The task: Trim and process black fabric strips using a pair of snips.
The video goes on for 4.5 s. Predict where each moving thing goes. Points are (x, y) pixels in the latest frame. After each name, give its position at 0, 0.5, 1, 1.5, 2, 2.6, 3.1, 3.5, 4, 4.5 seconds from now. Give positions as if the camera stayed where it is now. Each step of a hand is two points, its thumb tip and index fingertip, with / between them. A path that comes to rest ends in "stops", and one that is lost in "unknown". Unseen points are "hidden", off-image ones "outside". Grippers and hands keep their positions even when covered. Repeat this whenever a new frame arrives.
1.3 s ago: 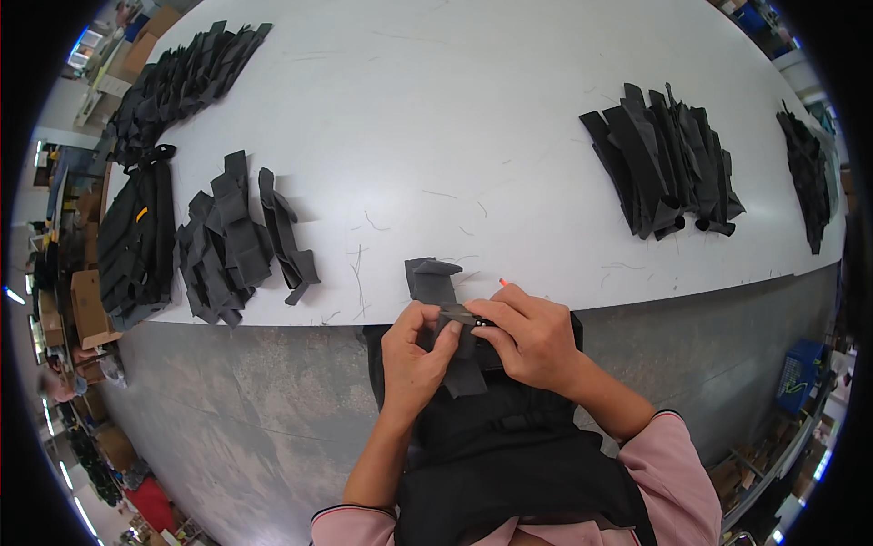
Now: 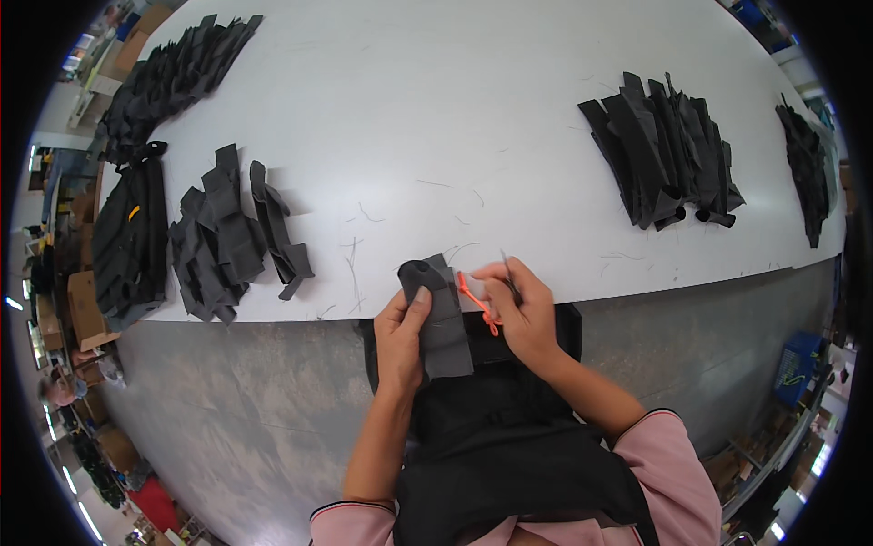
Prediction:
dark gray fabric strip: (438, 314) (432, 321) (435, 324) (439, 327) (446, 333) (442, 331) (448, 337) (452, 338) (455, 335) (457, 332)
thread snips with orange cord: (513, 284) (491, 325) (490, 335) (489, 328) (493, 322) (492, 334) (480, 345) stops
left hand: (424, 289)/(437, 284) (415, 287)/(429, 289) (419, 290)/(431, 291) (423, 291)/(424, 316) (435, 299)/(435, 319) (427, 294)/(435, 310) (438, 300)/(448, 304) (443, 301)/(453, 305) (443, 298)/(453, 305) (446, 294)/(455, 301)
right hand: (479, 279)/(474, 282) (484, 336)/(482, 312) (485, 341)/(487, 323) (486, 337)/(486, 318) (491, 334)/(489, 325) (491, 349)/(484, 332) (485, 354)/(481, 336) (484, 359)/(480, 341) (491, 359)/(487, 339) (496, 357)/(484, 334)

